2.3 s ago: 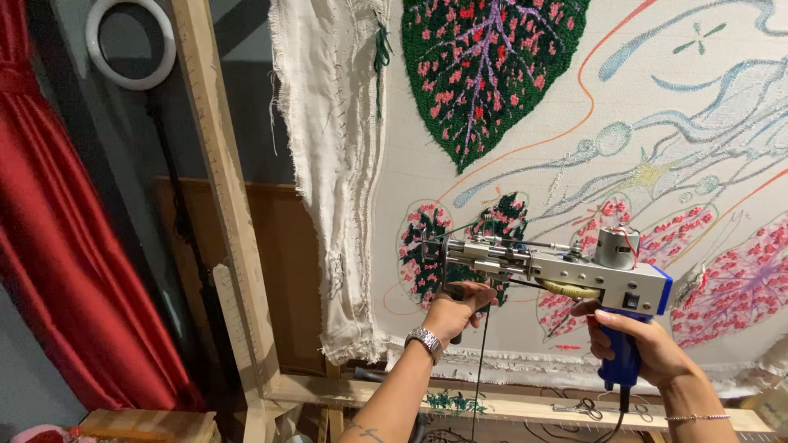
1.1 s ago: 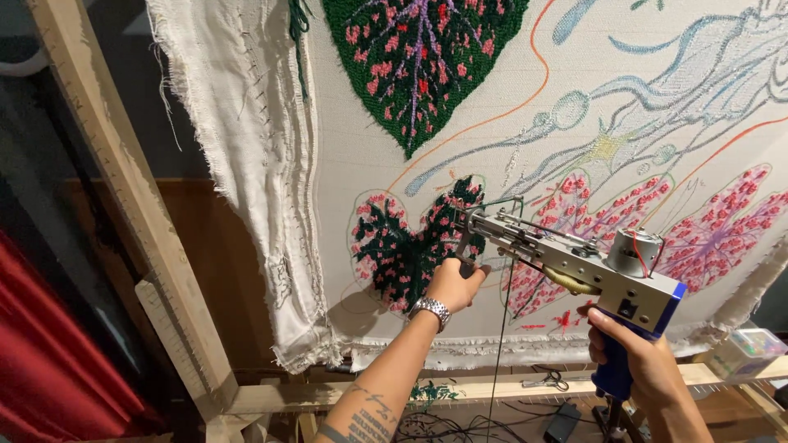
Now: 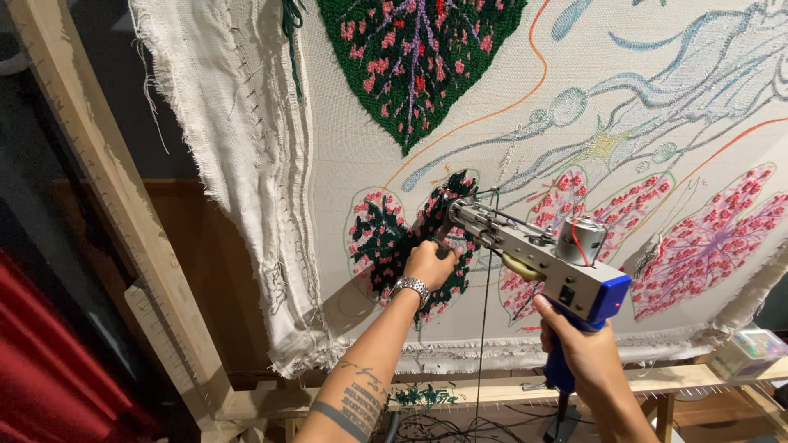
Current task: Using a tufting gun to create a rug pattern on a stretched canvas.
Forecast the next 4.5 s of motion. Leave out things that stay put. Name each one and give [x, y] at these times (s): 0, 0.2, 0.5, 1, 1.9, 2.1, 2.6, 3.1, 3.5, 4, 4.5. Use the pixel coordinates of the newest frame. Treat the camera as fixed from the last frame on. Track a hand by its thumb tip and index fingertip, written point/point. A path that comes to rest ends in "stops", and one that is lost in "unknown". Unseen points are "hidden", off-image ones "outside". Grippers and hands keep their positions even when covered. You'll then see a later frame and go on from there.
silver and blue tufting gun: [543, 260] [531, 259] [532, 257] [534, 249] [603, 272] [586, 269] [570, 260] [556, 256] [535, 247] [538, 246] [552, 250]
left hand: [461, 250]/[452, 263] [456, 247]/[445, 258] [455, 246]/[439, 262] [454, 239]/[437, 255] [519, 284]/[517, 287] [506, 290]/[504, 292] [501, 285]/[496, 285] [494, 265]/[489, 266] [475, 248]/[456, 253] [479, 241]/[467, 239] [489, 248]/[484, 242]
right hand: [539, 302]/[543, 311] [527, 307]/[532, 308] [527, 303]/[533, 311] [528, 295]/[534, 307] [619, 327]/[600, 317] [606, 322]/[601, 320] [583, 308]/[574, 310] [563, 299]/[566, 305] [529, 289]/[537, 299] [536, 289]/[544, 304] [560, 295]/[564, 296]

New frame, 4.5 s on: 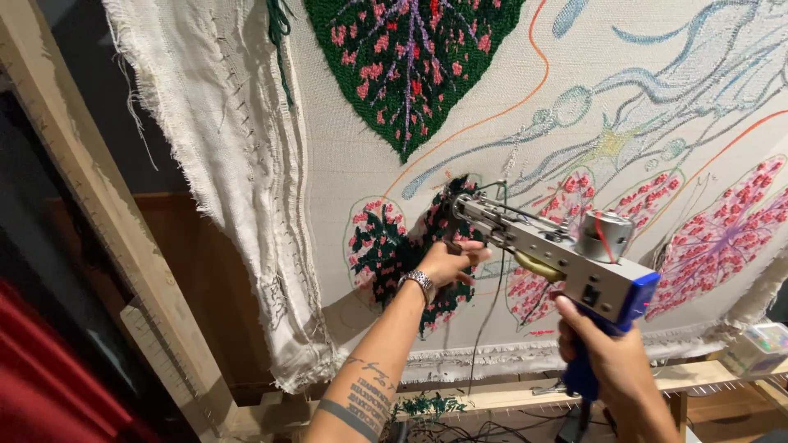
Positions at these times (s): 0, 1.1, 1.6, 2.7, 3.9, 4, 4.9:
silver and blue tufting gun: [553, 256] [612, 265] [593, 272] [569, 262] [542, 249] [542, 250] [607, 273]
left hand: [488, 255]/[483, 248] [522, 278]/[516, 283] [509, 284]/[518, 289] [506, 268]/[497, 277] [483, 246]/[478, 242] [486, 244]/[480, 241] [523, 284]/[525, 287]
right hand: [563, 304]/[568, 305] [637, 320]/[609, 312] [615, 326]/[609, 329] [582, 312]/[571, 308] [540, 295]/[547, 309] [541, 295]/[549, 309] [629, 329]/[613, 324]

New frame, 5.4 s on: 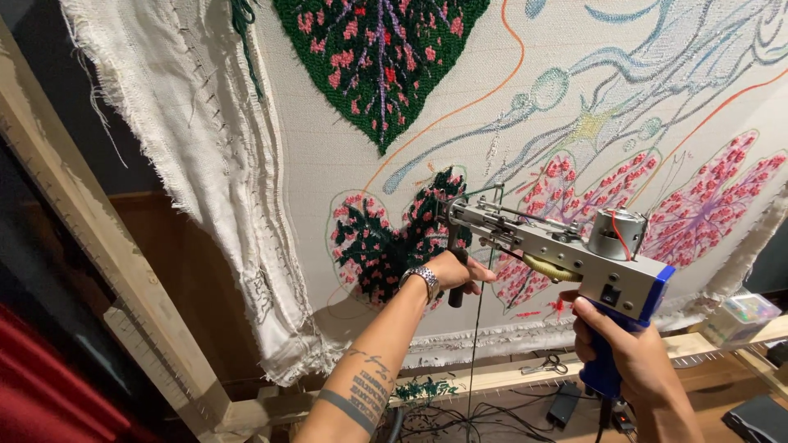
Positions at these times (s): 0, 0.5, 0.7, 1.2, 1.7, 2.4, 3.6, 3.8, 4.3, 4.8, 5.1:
silver and blue tufting gun: [565, 253] [541, 240] [530, 236] [519, 235] [528, 232] [591, 252] [519, 243] [517, 242] [514, 242] [567, 257] [583, 261]
left hand: [492, 276]/[491, 278] [487, 254]/[482, 264] [481, 245]/[476, 255] [476, 238]/[471, 236] [478, 231]/[476, 228] [508, 273]/[499, 278] [477, 243]/[471, 246] [479, 243]/[472, 244] [472, 236]/[470, 239] [491, 253]/[502, 259] [503, 266]/[503, 271]
right hand: [580, 305]/[571, 304] [551, 286]/[556, 291] [535, 279]/[541, 287] [522, 281]/[528, 286] [533, 276]/[540, 282] [613, 304]/[598, 301] [520, 286]/[530, 301] [517, 288]/[526, 303] [513, 287]/[517, 290] [584, 305]/[578, 301] [599, 310]/[586, 308]

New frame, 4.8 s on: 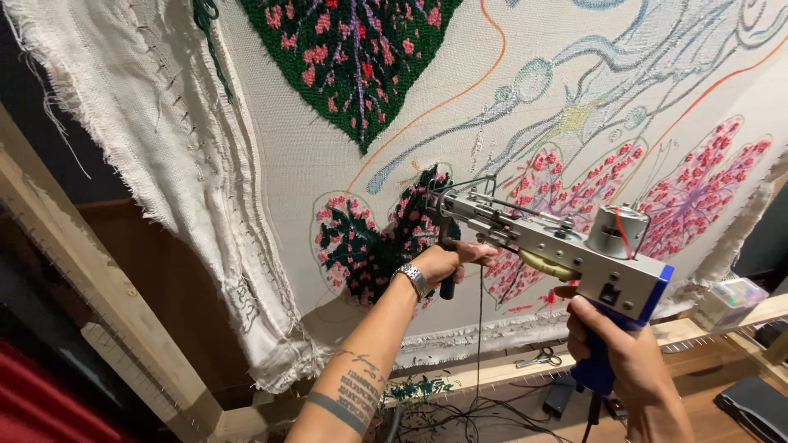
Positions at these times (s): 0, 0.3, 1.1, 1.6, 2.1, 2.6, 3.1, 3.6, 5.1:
silver and blue tufting gun: [560, 252] [576, 255] [541, 246] [509, 245] [520, 245] [585, 253] [567, 247] [550, 243] [551, 249]
left hand: [482, 250]/[494, 255] [495, 263]/[496, 268] [488, 254]/[484, 255] [467, 243]/[459, 238] [472, 241]/[474, 241] [504, 260]/[510, 257] [492, 271]/[489, 273] [488, 266]/[483, 267] [488, 261]/[492, 250]
right hand: [579, 302]/[572, 298] [594, 307]/[581, 304] [553, 295]/[556, 300] [513, 294]/[522, 299] [525, 297]/[525, 296] [604, 305]/[600, 309] [585, 298]/[585, 307] [563, 289]/[565, 297] [566, 299]/[568, 303]

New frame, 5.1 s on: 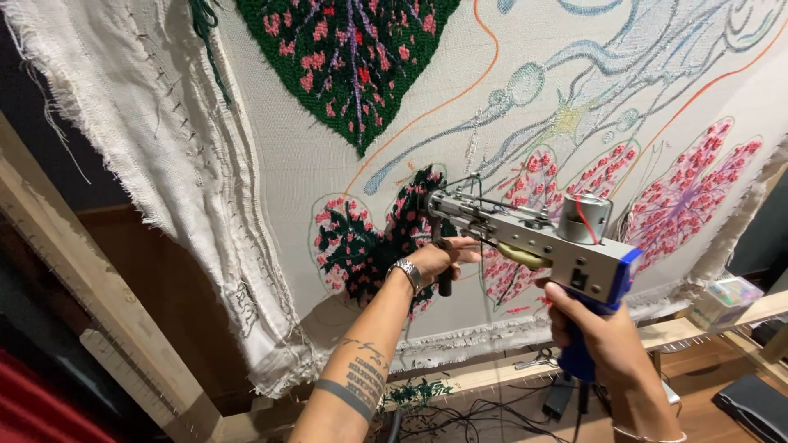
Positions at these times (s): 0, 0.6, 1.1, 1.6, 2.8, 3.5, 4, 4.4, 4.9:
silver and blue tufting gun: [538, 244] [561, 248] [541, 244] [509, 239] [512, 250] [587, 254] [593, 258] [591, 260] [591, 266]
left hand: [479, 258]/[483, 247] [490, 273]/[490, 274] [485, 269]/[475, 274] [472, 244]/[471, 244] [473, 252]/[469, 243] [489, 260]/[504, 257] [417, 211]/[407, 203] [405, 207]/[404, 206] [416, 204]/[412, 202]
right hand: [552, 291]/[555, 295] [580, 296]/[571, 301] [556, 291]/[560, 302] [514, 289]/[521, 295] [527, 301]/[539, 261] [608, 308]/[582, 295] [614, 310]/[585, 300] [613, 314]/[587, 299] [615, 322]/[587, 309]

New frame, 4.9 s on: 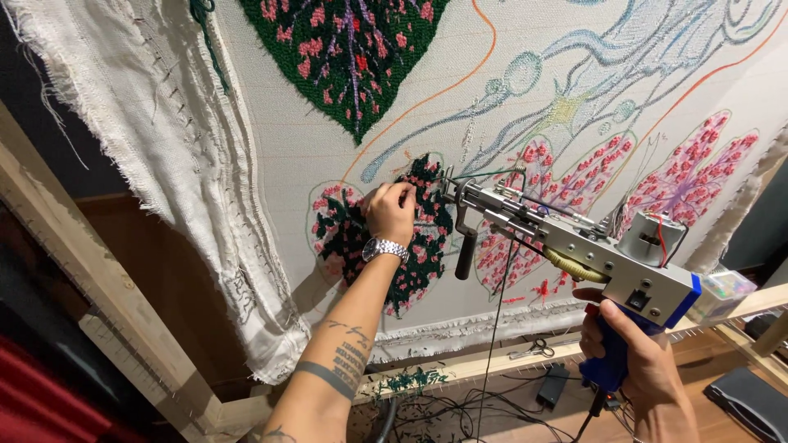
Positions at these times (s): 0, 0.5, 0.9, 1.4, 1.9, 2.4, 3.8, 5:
silver and blue tufting gun: [585, 252] [579, 252] [578, 257] [575, 253] [570, 256] [570, 258] [546, 266] [479, 264]
left hand: [412, 190]/[409, 188] [406, 205]/[400, 209] [411, 188]/[407, 188] [415, 203]/[409, 177] [411, 212]/[403, 175] [472, 253]/[479, 242] [473, 263]/[475, 271] [432, 271]/[426, 283]
right hand: [606, 306]/[580, 294] [603, 307]/[576, 297] [598, 309]/[576, 301] [598, 307]/[574, 300] [591, 307]/[573, 302] [594, 309]/[570, 302] [568, 314]/[550, 309] [487, 309]/[484, 304]

